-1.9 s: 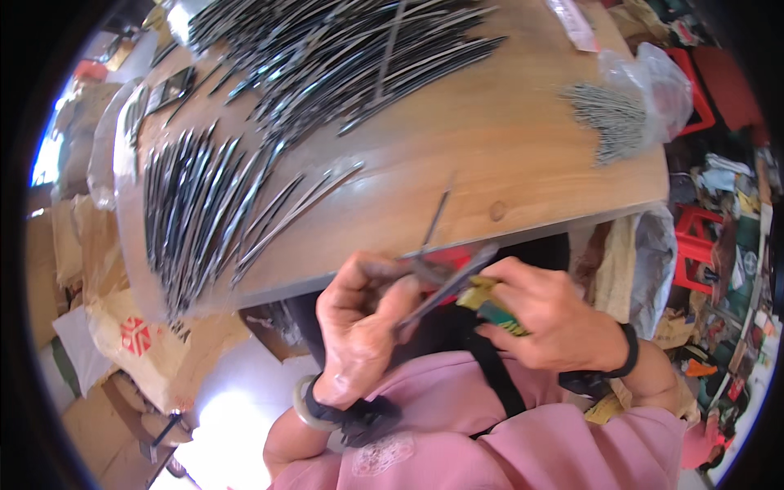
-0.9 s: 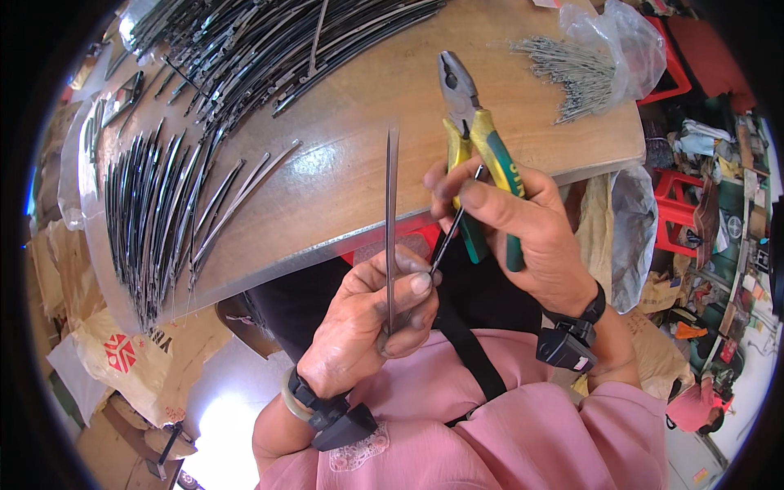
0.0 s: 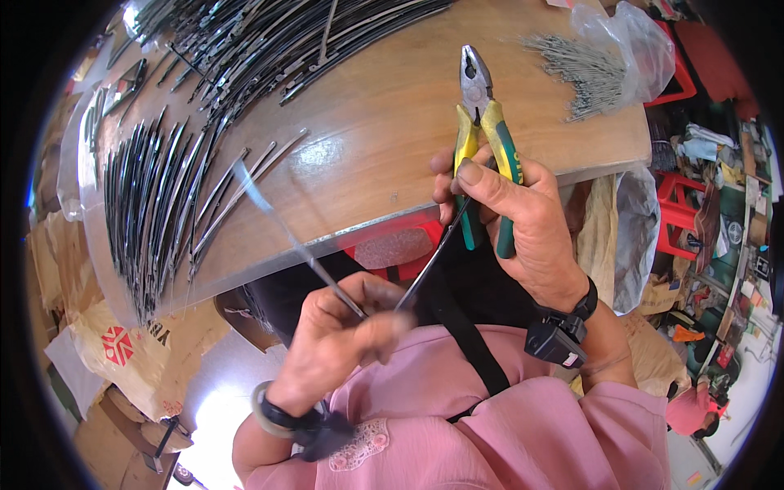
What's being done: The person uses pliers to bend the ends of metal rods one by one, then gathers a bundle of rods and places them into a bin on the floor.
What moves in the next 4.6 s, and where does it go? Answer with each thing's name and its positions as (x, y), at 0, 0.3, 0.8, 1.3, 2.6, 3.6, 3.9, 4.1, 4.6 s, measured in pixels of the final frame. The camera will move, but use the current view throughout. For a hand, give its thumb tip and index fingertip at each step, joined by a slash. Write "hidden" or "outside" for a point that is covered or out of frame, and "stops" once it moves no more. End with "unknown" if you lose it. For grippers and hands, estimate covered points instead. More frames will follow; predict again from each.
yellow-green pliers: (484, 132) (488, 131) (518, 150) (463, 261) (455, 245) (531, 151) (528, 154) (527, 159) (503, 265)
hinged metal rod: (392, 309) (373, 288) (344, 278) (339, 265) (346, 257) (426, 301) (418, 299) (417, 299) (395, 282)
left hand: (400, 320)/(397, 297) (373, 274)/(372, 284) (354, 273)/(349, 274) (343, 263)/(337, 261) (345, 258)/(347, 249) (428, 285)/(427, 296) (427, 291)/(424, 296) (427, 293)/(424, 298) (409, 271)/(394, 281)
right hand: (468, 168)/(461, 171) (478, 171)/(462, 174) (501, 200)/(484, 202) (457, 321)/(451, 282) (461, 304)/(453, 260) (529, 189)/(505, 186) (526, 196)/(502, 196) (517, 208)/(498, 199) (492, 326)/(493, 307)

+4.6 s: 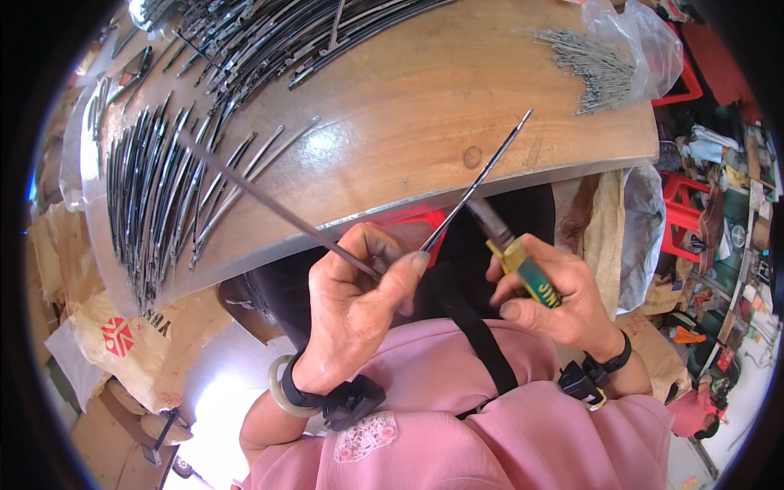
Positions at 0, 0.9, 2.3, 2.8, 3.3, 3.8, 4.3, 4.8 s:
yellow-green pliers: (514, 255) (461, 284) (424, 226) (418, 229) (411, 234) (498, 237) (503, 203) (477, 259)
hinged metal rod: (404, 269) (405, 247) (379, 304) (373, 328) (389, 319) (381, 285) (409, 261) (401, 258)
left hand: (420, 258)/(403, 268) (401, 260)/(394, 263) (398, 299)/(385, 292) (348, 315)/(378, 285) (418, 268)/(431, 277) (384, 253)/(394, 260) (408, 250)/(412, 254) (403, 256)/(405, 250)
right hand: (502, 317)/(503, 298) (473, 334)/(452, 291) (467, 257)/(477, 231) (480, 260)/(476, 236) (459, 245)/(459, 222) (485, 306)/(475, 266) (486, 263)/(485, 246) (487, 311)/(473, 267)

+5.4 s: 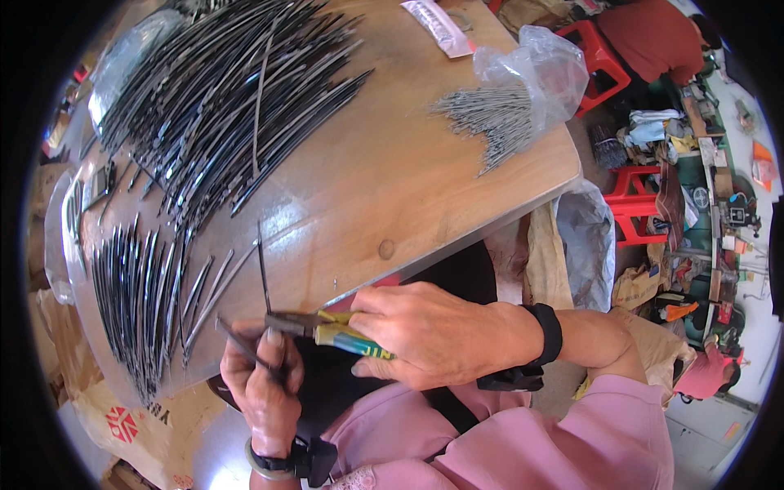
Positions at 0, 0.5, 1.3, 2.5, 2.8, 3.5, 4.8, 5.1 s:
yellow-green pliers: (328, 331) (453, 159) (443, 103) (459, 228) (439, 220) (379, 281) (417, 321) (412, 316)
hinged metal rod: (270, 337) (176, 339) hidden hidden hidden hidden hidden hidden
hinged metal rod: (260, 98) (260, 98) (267, 117) (346, 334) (354, 335) (363, 352) (332, 343) (338, 337)
thin silver wire: hidden hidden hidden (399, 307) (395, 309) (382, 334) hidden hidden
left hand: (272, 333)/(275, 342) (177, 352)/(179, 352) (241, 172)/(236, 172) (367, 346)/(361, 331) (370, 347)/(365, 337) (376, 367)/(367, 370) (334, 343)/(345, 325) (338, 337)/(348, 321)
right hand: (368, 374)/(371, 340) (484, 210)/(467, 189) (497, 130)/(496, 109) (433, 289)/(430, 274) (418, 292)/(416, 279) (427, 294)/(413, 278) (429, 370)/(416, 326) (431, 356)/(414, 320)

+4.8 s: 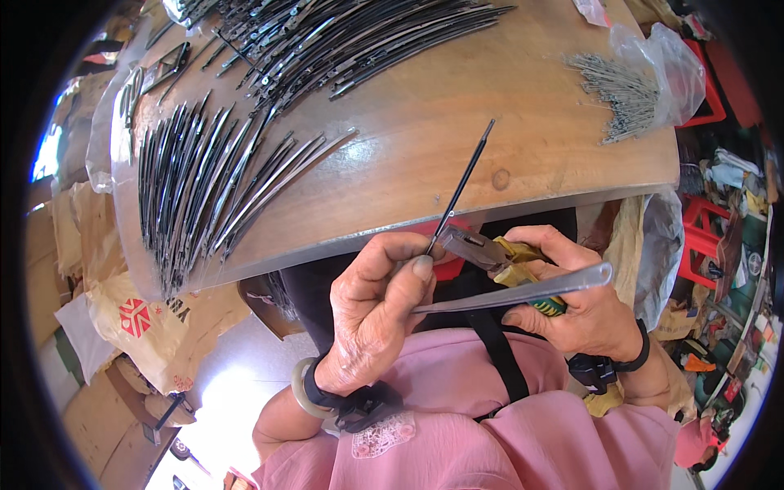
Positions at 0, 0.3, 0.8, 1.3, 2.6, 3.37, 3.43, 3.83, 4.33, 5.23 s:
yellow-green pliers: (512, 267) (507, 260) (446, 261) (580, 99) (637, 143) (649, 110) (651, 109) (577, 148) (523, 194) (466, 219)
hinged metal rod: (426, 263) (431, 259) (380, 256) (232, 215) hidden hidden hidden hidden hidden hidden
hinged metal rod: hidden hidden hidden outside outside (342, 189) (361, 212) (427, 259) (444, 261) (436, 289)
thin silver wire: hidden hidden hidden hidden (538, 164) (518, 194) (510, 202) (489, 232) (484, 248) (396, 321)
left hand: (425, 265)/(442, 248) (428, 260)/(444, 245) (372, 252)/(376, 250) (233, 232)/(229, 218) (443, 9)/outside (305, 226)/(314, 181) (361, 243)/(381, 198) (435, 281)/(432, 261) (446, 277)/(441, 278) (436, 274)/(457, 246)
right hand: (509, 323)/(510, 271) (512, 309)/(510, 265) (470, 305)/(473, 265) (581, 146)/(585, 127) (601, 174)/(600, 170) (627, 168)/(612, 151) (635, 164)/(618, 143) (533, 217)/(541, 190) (517, 242)/(512, 216) (519, 247)/(506, 217)

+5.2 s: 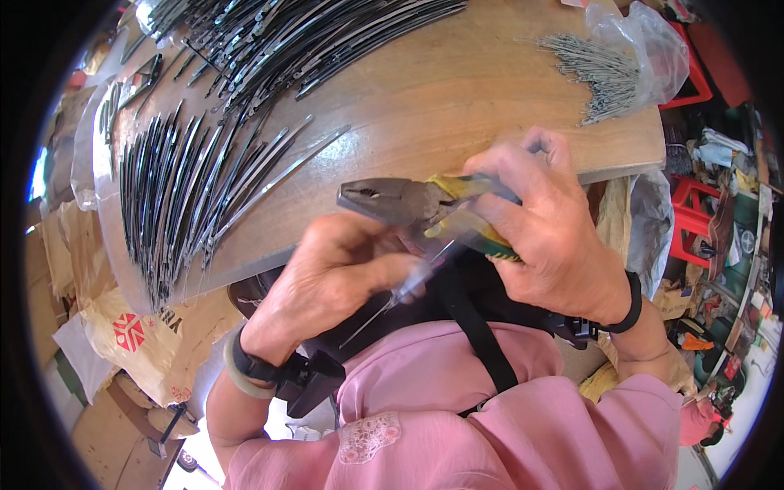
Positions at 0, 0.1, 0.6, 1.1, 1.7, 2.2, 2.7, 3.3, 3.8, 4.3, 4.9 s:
yellow-green pliers: (439, 211) (427, 226) (504, 242) (475, 247) (413, 257) (374, 233) (474, 73) stops
hinged metal rod: (410, 284) (415, 297) (404, 243) (386, 246) (325, 248) (259, 245) hidden hidden hidden hidden hidden
bundle of metal rods: (181, 198) (181, 198) (181, 198) (181, 198) (181, 198) (181, 198) (181, 198) (151, 220) (188, 228) (190, 235) (123, 347)
left hand: (412, 269)/(432, 239) (448, 261)/(458, 250) (412, 247)/(428, 251) (399, 243)/(416, 231) (341, 252)/(352, 244) (280, 252)/(289, 251) (228, 236)/(181, 205) (211, 243)/(186, 221) (240, 257)/(203, 229) (217, 298)/(213, 279) (161, 410)/(114, 336)
right hand: (498, 237)/(481, 207) (484, 241)/(469, 221) (492, 298)/(503, 254) (488, 299)/(479, 245) (438, 294)/(432, 254) (405, 291)/(401, 238) (499, 113)/(498, 64) (104, 222)/(93, 185) (163, 239)/(143, 192) (199, 231)/(152, 214) (170, 372)/(107, 328)

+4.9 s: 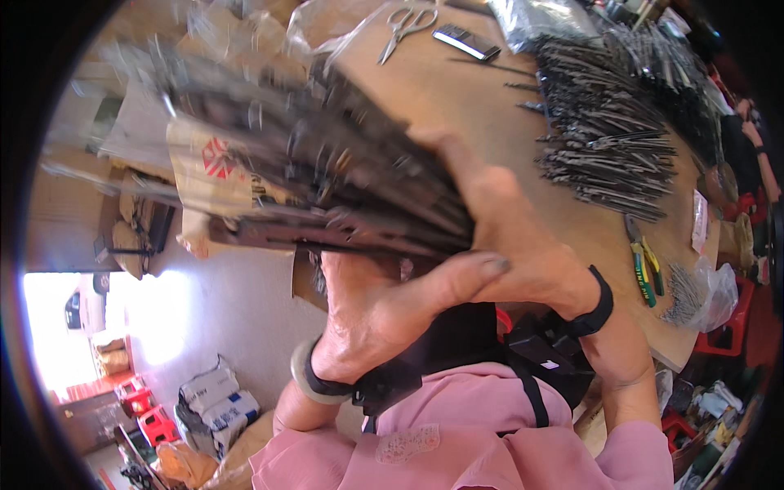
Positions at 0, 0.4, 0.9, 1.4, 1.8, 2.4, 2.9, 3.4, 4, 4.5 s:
bundle of metal rods: (331, 171) (491, 137) (506, 148) (453, 226) (469, 301) (486, 323) (478, 328) (471, 311) (475, 323) (471, 315)
metal rod with wire: hidden hidden hidden hidden (503, 239) (534, 250) (555, 197) (637, 121) (605, 194) (728, 173)
metal rod with wire: hidden hidden hidden hidden hidden hidden hidden (511, 206) (552, 172) (675, 117)
left hand: (503, 275)/(441, 175) (560, 205)/(468, 82) (556, 199)/(508, 89) (494, 253)/(493, 211) (472, 342)/(513, 297) (464, 349)/(528, 329) (461, 358)/(518, 328) (464, 340)/(498, 329) (464, 360)/(504, 345) (456, 347)/(498, 334)
right hand: (415, 249)/(405, 153) (482, 180)/(520, 106) (481, 186)/(519, 113) (475, 335)/(503, 222) (548, 196)/(522, 201) (549, 176)/(534, 173) (615, 78)/(596, 74) unknown

